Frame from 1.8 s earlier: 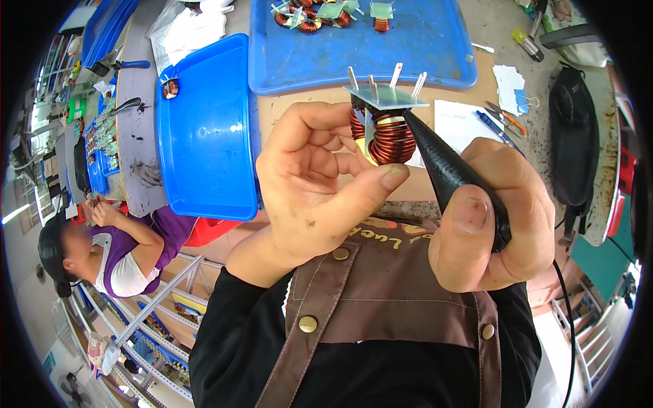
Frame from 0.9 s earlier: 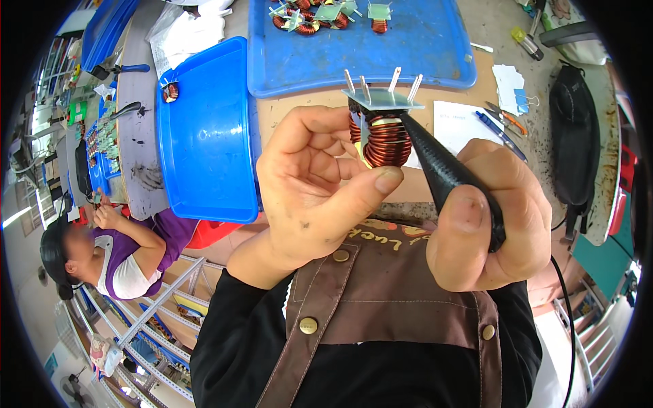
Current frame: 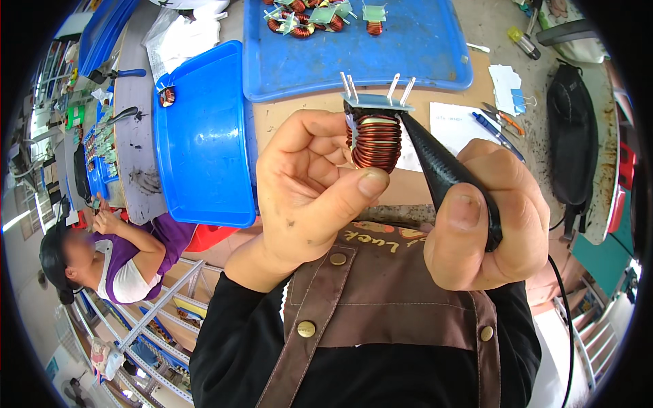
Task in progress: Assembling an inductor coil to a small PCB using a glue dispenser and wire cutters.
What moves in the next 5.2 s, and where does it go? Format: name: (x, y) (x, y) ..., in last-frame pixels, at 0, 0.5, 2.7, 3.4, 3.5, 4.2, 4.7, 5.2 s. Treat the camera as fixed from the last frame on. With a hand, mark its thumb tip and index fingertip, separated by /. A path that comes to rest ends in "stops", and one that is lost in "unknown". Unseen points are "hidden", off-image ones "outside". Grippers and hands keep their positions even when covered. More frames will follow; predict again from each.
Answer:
copper inductor coil with green board: (375, 134) (374, 132) (373, 139) (373, 146) (374, 145) (374, 146) stops
black cone-shaped glue dispenser: (448, 180) (448, 179) (445, 185) (438, 196) (440, 194) (435, 196) (442, 191) (444, 190)
left hand: (371, 187)/(354, 121) (371, 178)/(354, 119) (292, 161)/(384, 121) (305, 168)/(394, 134) (305, 167)/(394, 134) (314, 167)/(398, 128) (336, 168)/(399, 126) (303, 171)/(391, 126)
right hand: (470, 187)/(478, 208) (472, 187)/(482, 206) (461, 195)/(469, 207) (455, 206)/(473, 216) (454, 207)/(473, 216) (454, 205)/(475, 218) (457, 195)/(478, 212) (468, 196)/(479, 215)

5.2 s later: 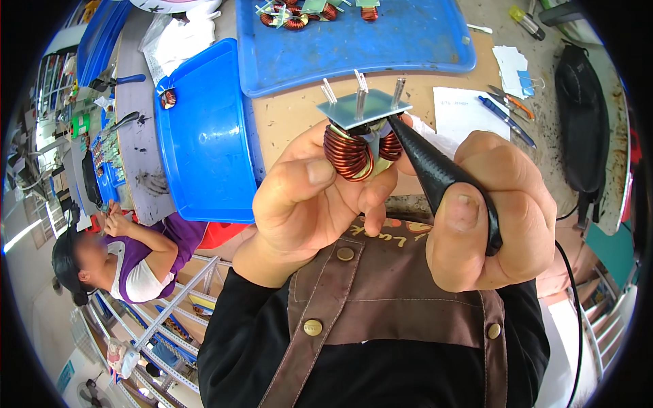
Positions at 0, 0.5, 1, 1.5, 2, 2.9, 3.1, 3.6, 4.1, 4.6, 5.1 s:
copper inductor coil with green board: (362, 138) (361, 135) (361, 133) (363, 130) (365, 129) (366, 127) (370, 128) (376, 130) (372, 130) stops
black cone-shaped glue dispenser: (442, 180) (443, 177) (445, 176) (483, 183) (451, 167) (457, 183) (490, 180) (441, 173) (435, 173) (456, 183) (437, 182)
left hand: (291, 166)/(386, 113) (286, 166)/(386, 112) (284, 163)/(383, 105) (306, 142)/(399, 111) (291, 126)/(398, 113) (301, 135)/(401, 110) (300, 141)/(406, 109) (327, 147)/(395, 118) (332, 149)/(389, 128) (322, 154)/(397, 116) (323, 163)/(389, 116)
right hand: (468, 186)/(483, 207) (472, 184)/(487, 200) (476, 180)/(486, 195) (506, 242)/(496, 210) (473, 184)/(477, 187) (503, 235)/(484, 199) (532, 268)/(500, 206) (458, 191)/(470, 192) (464, 196)/(474, 197) (476, 204)/(481, 203) (452, 192)/(472, 204)

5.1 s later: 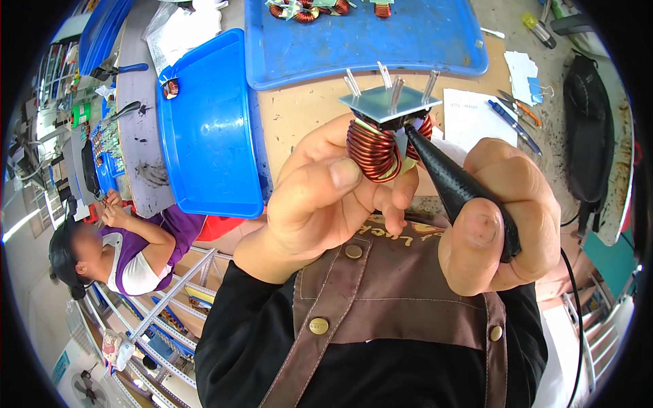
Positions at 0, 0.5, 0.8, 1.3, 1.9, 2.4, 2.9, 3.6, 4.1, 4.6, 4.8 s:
copper inductor coil with green board: (388, 134) (391, 132) (384, 127) (386, 126) (384, 128) (386, 127) (363, 121) (315, 178) (218, 140) stops
black cone-shaped glue dispenser: (457, 190) (459, 189) (488, 216) (443, 212) (441, 212) (442, 208) (581, 144) (570, 112) (571, 117) (568, 109) (571, 109)
left hand: (341, 163)/(404, 117) (353, 153)/(415, 119) (331, 150)/(417, 113) (324, 157)/(408, 110) (300, 159)/(407, 109) (304, 155)/(409, 106) (364, 167)/(357, 91) (336, 195)/(272, 148) (240, 145)/(213, 137) (235, 141)/(213, 136) (230, 146)/(209, 126)
right hand: (474, 202)/(489, 214) (483, 207)/(489, 213) (495, 288)/(501, 231) (449, 225)/(482, 221) (453, 224)/(479, 222) (461, 217)/(483, 220) (600, 196)/(542, 138) (582, 140)/(544, 100) (577, 136)/(549, 99) (571, 127)/(545, 101) (570, 125)/(541, 98)

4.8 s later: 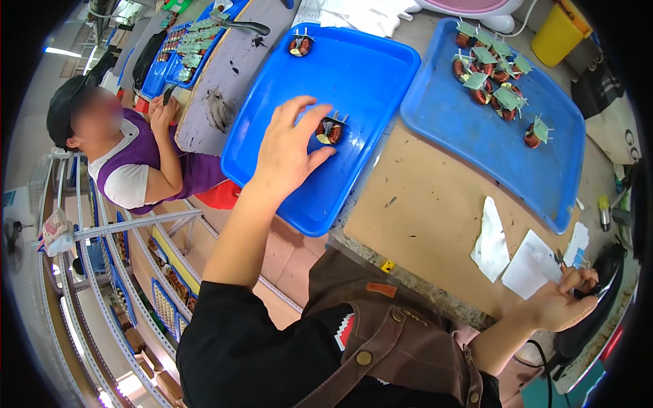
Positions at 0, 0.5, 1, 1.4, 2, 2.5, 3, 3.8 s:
copper inductor coil with green board: (329, 131) (326, 56) (320, 51) stops
black cone-shaped glue dispenser: (598, 289) (596, 287) (596, 286) (596, 285) (595, 281) (558, 261) (509, 265) (593, 302)
left hand: (328, 149)/(327, 114) (324, 69)/(329, 43) (319, 59)/(323, 36) (299, 56)/(309, 29) (298, 67)/(304, 30) (498, 300)/(521, 279) (455, 298)/(460, 301) (524, 217)/(516, 196)
right hand: (591, 299)/(585, 271) (593, 296)/(585, 271) (592, 295)/(584, 272) (592, 294)/(585, 271) (593, 288)/(591, 260) (548, 281)/(546, 240) (512, 281)/(498, 293) (593, 321)/(571, 314)

